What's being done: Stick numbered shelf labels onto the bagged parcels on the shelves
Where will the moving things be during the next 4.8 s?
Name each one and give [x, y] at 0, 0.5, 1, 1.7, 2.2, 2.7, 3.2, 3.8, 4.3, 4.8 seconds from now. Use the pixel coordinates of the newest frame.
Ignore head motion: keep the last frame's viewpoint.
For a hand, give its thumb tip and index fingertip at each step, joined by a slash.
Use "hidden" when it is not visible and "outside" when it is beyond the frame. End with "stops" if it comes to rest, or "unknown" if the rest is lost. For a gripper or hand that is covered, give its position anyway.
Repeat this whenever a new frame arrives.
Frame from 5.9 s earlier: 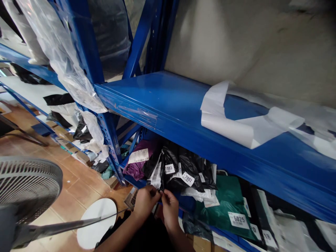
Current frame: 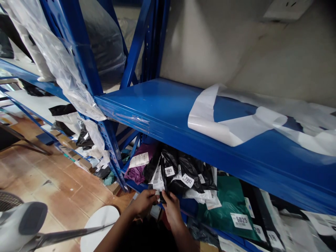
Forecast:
white number label 7006: [158, 194] [154, 194] [149, 193] [142, 189] [147, 145] [151, 136] [151, 133] [151, 133] [151, 133] [154, 134]
black bagged parcel with shipping label: [162, 194] [160, 194] [160, 194] [166, 186] [165, 183] [163, 178] [160, 173] [190, 154] [247, 117] [247, 117]
left hand: [161, 195]/[159, 202] [157, 196]/[152, 201] [148, 195]/[146, 200] [142, 190]/[136, 194] [148, 143]/[150, 140] [157, 138]/[152, 128] [151, 183]/[156, 176] [150, 177]/[155, 168] [149, 181]/[153, 170] [146, 182]/[153, 170]
right hand: [162, 190]/[161, 191] [161, 190]/[160, 191] [164, 187]/[162, 189] [164, 194]/[167, 186] [169, 191]/[172, 182] unknown

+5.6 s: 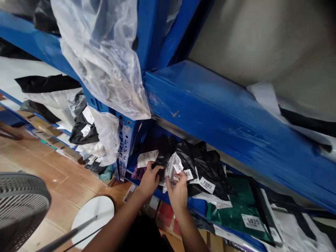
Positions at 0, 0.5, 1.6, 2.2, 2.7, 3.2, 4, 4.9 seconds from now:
white number label 7006: [178, 167] [182, 168] [179, 169] [175, 173] [177, 169] [178, 173] [178, 172] [181, 169]
left hand: [155, 175]/[165, 168] [154, 174]/[162, 166] [153, 174]/[161, 167] [153, 174]/[161, 167] [169, 185]/[174, 179] [170, 180]/[171, 177] [171, 178]/[172, 179] [171, 179]/[172, 180]
right hand: [168, 176]/[177, 171] [174, 175]/[181, 172] [174, 177]/[178, 175] [177, 176]/[178, 184] [173, 178]/[177, 173] [176, 180]/[179, 176] [176, 175]/[179, 174] [176, 175]/[181, 173]

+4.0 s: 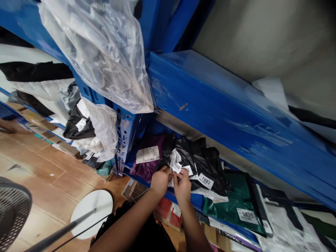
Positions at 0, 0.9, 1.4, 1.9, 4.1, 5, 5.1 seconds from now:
white number label 7006: [177, 168] [180, 166] [180, 167] [179, 166] hidden hidden [173, 173]
white number label 7007: hidden hidden hidden hidden [165, 181] [177, 182] [179, 179]
left hand: [170, 174]/[171, 174] [170, 175]/[171, 176] [168, 179]/[173, 177] [164, 183]/[169, 183] [164, 205]/[164, 200] [167, 184]/[169, 168] [172, 190]/[178, 176]
right hand: [175, 172]/[178, 171] [175, 171]/[179, 169] [175, 171]/[179, 169] [175, 171]/[179, 169] [172, 176]/[175, 179] [179, 183]/[179, 179] [179, 182]/[181, 176]

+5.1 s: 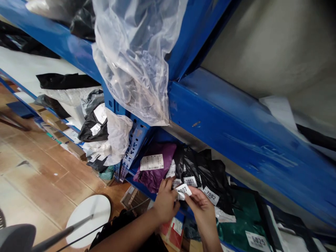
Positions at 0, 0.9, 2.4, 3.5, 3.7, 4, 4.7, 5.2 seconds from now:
white number label 7007: [183, 190] [188, 171] [186, 173] [171, 165] [174, 165] [176, 167] [179, 170] [179, 170]
left hand: [175, 202]/[182, 187] [171, 183]/[175, 181] [172, 186]/[174, 181] [173, 184]/[173, 180] [173, 184]/[175, 181] [174, 184]/[177, 184] stops
right hand: [184, 193]/[185, 187] [187, 173]/[190, 170] [185, 178]/[191, 173] [181, 180]/[172, 166] [182, 180]/[173, 165] [184, 181]/[175, 166] [186, 180]/[177, 168] [188, 181]/[177, 169]

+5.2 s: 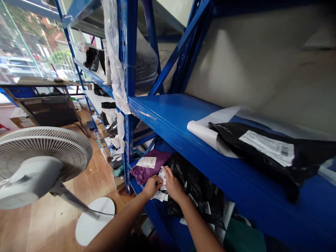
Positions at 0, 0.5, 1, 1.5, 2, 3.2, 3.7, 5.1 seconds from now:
white number label 7007: [163, 168] [163, 168] [163, 168] [163, 168] [163, 170] [162, 171] [161, 173] [161, 175]
right hand: [170, 181]/[161, 166] [169, 181]/[161, 166] [169, 182]/[161, 166] [169, 181]/[161, 166] [169, 180]/[160, 169] [168, 182]/[159, 169] [168, 180]/[159, 169] [165, 174]/[162, 173]

